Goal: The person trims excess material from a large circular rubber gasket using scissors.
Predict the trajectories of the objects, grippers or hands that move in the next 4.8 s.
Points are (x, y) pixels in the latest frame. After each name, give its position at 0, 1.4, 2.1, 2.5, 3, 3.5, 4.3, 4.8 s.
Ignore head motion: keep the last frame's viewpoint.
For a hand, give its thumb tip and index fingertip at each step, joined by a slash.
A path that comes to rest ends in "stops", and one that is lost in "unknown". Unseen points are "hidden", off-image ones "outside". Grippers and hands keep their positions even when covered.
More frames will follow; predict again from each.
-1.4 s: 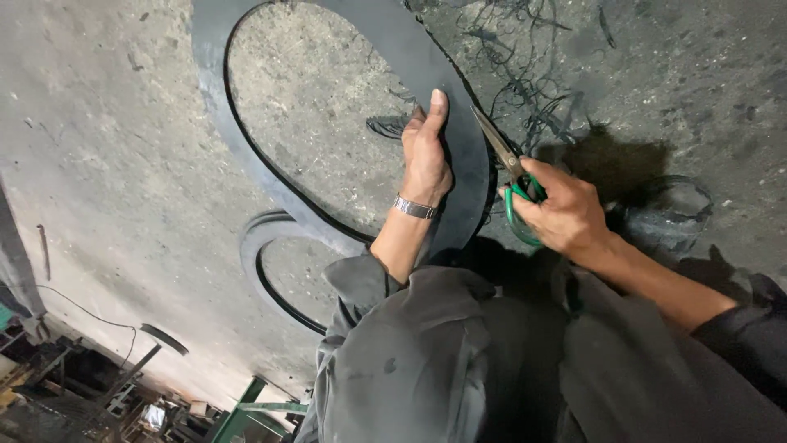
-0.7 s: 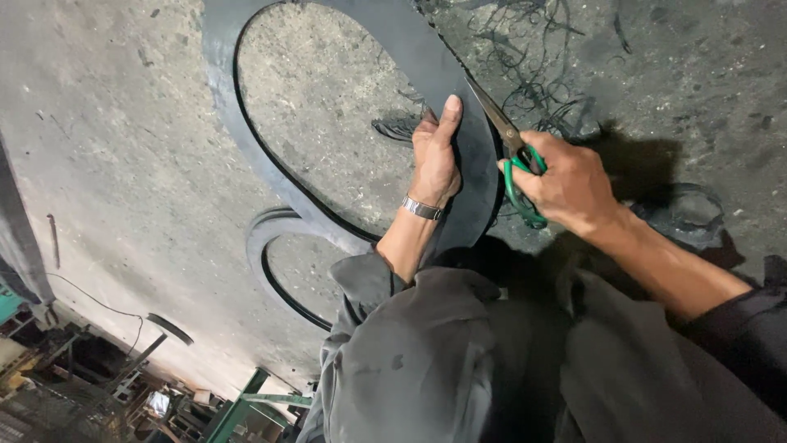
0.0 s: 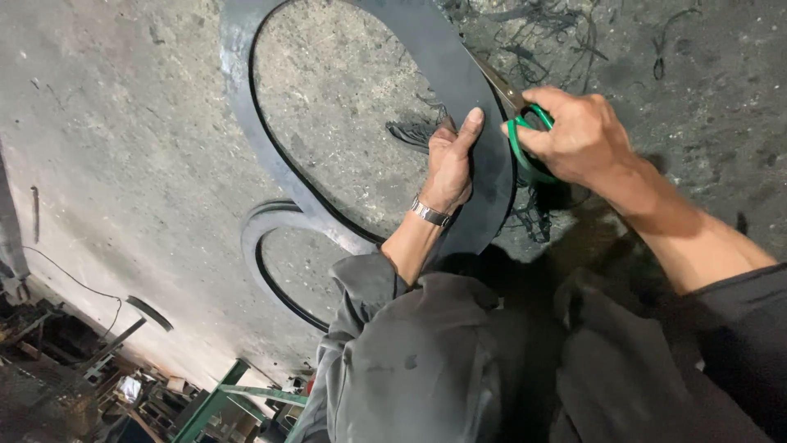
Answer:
large dark gray rubber ring gasket: (457, 80) (312, 291) (442, 128) (449, 121) (454, 94) (450, 101) (448, 90) (440, 86)
green-handled scissors: (518, 107) (348, 301) (483, 201) (486, 196) (533, 220) (511, 205) (502, 182) (495, 139)
left hand: (475, 113)/(481, 109) (363, 372)/(371, 383) (324, 283)/(330, 276) (420, 151)/(426, 140) (434, 108)/(451, 102) (432, 114)/(449, 107) (443, 116)/(454, 116) (441, 119)/(453, 111)
right hand: (513, 130)/(513, 113) (353, 313)/(347, 293) (468, 217)/(484, 193) (469, 212)/(483, 184) (512, 237)/(534, 209) (494, 225)/(516, 195) (485, 195)/(509, 170) (477, 155)/(499, 130)

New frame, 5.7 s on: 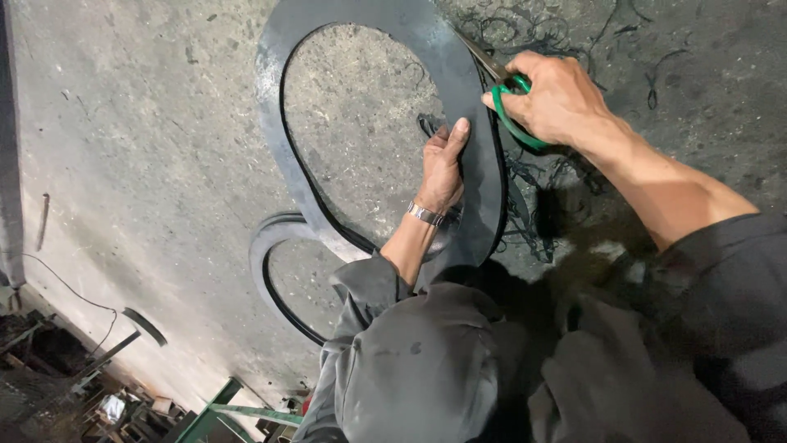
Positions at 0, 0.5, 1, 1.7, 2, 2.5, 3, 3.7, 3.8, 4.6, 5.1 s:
large dark gray rubber ring gasket: (460, 86) (462, 85) (460, 111) (479, 131) (473, 120) (473, 109) (473, 107) (459, 89) (455, 87) (439, 90) (435, 91)
green-handled scissors: (504, 81) (500, 111) (486, 108) (496, 218) (509, 209) (528, 194) (523, 186) (518, 161) (516, 155) (492, 95) (473, 74)
left hand: (462, 123)/(474, 119) (465, 130)/(475, 128) (425, 277)/(418, 271) (426, 180)/(438, 171) (459, 102)/(473, 115) (454, 99)/(469, 103) (456, 101)/(474, 109) (461, 106)/(473, 115) (459, 108)/(472, 114) (455, 114)/(466, 113) (455, 122)/(464, 123)
right hand: (490, 99)/(510, 80) (474, 119)/(496, 99) (474, 130)/(489, 91) (476, 234)/(491, 207) (493, 227)/(511, 197) (524, 217)/(541, 178) (516, 207)/(528, 172) (512, 183)/(526, 148) (512, 179)/(523, 145) (497, 114)/(499, 78) (478, 90)/(476, 57)

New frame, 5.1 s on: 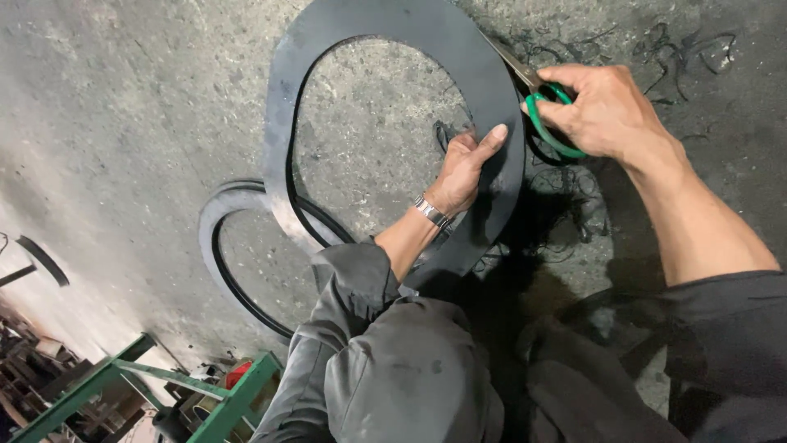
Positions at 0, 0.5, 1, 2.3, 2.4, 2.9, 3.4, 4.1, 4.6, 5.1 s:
large dark gray rubber ring gasket: (489, 92) (496, 88) (527, 94) (508, 120) (509, 118) (502, 88) (492, 85) (490, 86) (477, 85) (312, 33)
green-handled scissors: (537, 89) (532, 77) (556, 84) (540, 213) (542, 206) (548, 180) (547, 150) (532, 89) (586, 138) (512, 206)
left hand: (501, 130)/(506, 134) (498, 141)/(486, 131) (359, 269)/(362, 281) (493, 100)/(501, 103) (492, 101)/(503, 105) (495, 103)/(505, 104) (491, 105)/(503, 101) (497, 116)/(508, 116) (475, 118)/(490, 116) (309, 115)/(373, 123)
right hand: (539, 107)/(545, 72) (514, 110)/(532, 61) (558, 110)/(562, 70) (528, 229)/(543, 208) (527, 228)/(541, 206) (533, 204)/(540, 183) (537, 172)/(538, 160) (531, 105)/(542, 76) (567, 144)/(597, 119) (510, 216)/(517, 185)

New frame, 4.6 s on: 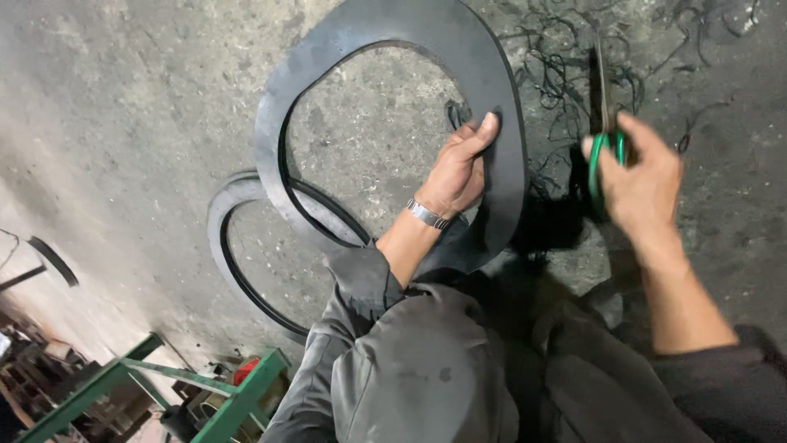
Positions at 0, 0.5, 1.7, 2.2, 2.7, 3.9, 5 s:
large dark gray rubber ring gasket: (489, 86) (319, 46) (521, 209) (497, 206) (488, 211) (453, 217) (434, 205)
green-handled scissors: (605, 135) (529, 208) (633, 217) (636, 257) (577, 260) (548, 237) (492, 225)
left hand: (488, 121)/(504, 117) (320, 133)/(387, 135) (316, 157)/(393, 138) (402, 170)/(432, 150) (448, 199)/(460, 175) (459, 227)/(465, 214) (456, 239)/(460, 231)
right hand: (586, 143)/(616, 114) (528, 219)/(533, 185) (607, 221)/(620, 187) (621, 270)/(643, 249) (580, 285)/(587, 249) (560, 267)/(560, 228) (505, 256)/(500, 216)

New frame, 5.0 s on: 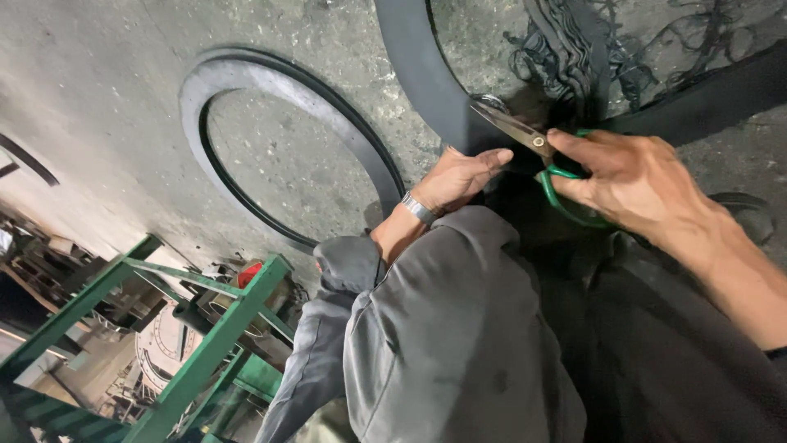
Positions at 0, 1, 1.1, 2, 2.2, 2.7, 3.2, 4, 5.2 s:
large dark gray rubber ring gasket: (461, 123) (493, 117) (516, 133) (551, 164) (553, 165) (537, 163) (506, 136) (519, 116) (632, 85)
green-handled scissors: (545, 148) (575, 127) (611, 126) outside (746, 200) (617, 197) (580, 181) (594, 148) hidden
left hand: (486, 166)/(492, 156) (539, 163)/(542, 129) (465, 118)/(496, 80) (519, 138)/(533, 125) (522, 145)/(535, 134) (523, 154)/(538, 140) (527, 162)/(538, 150) (559, 177)/(568, 169) (566, 41)/outside
right hand: (559, 189)/(556, 136) (570, 159)/(564, 130) (601, 169)/(605, 134) (765, 177)/outside (749, 196)/outside (634, 237)/(624, 206) (589, 219)/(578, 212) (582, 183)/(591, 161) unknown

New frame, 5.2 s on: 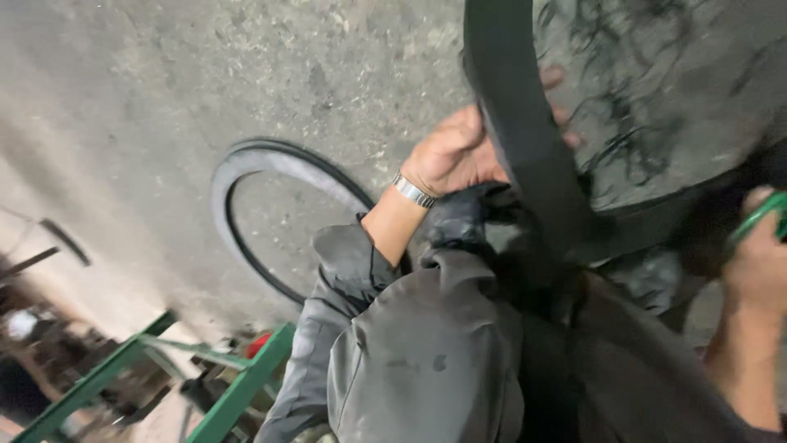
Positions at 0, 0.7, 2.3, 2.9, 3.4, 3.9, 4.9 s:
large dark gray rubber ring gasket: (529, 141) (554, 49) (562, 125) (523, 203) (527, 210) (497, 194) (484, 187)
green-handled scissors: hidden (687, 215) outside (766, 214) (758, 191) (607, 234) (559, 222)
left hand: (470, 114)/(549, 76) (573, 108)/(597, 74) (534, 117)/(571, 72) (478, 117)/(494, 113) (479, 174)/(503, 166) (501, 207)/(513, 188) (507, 214)/(500, 217)

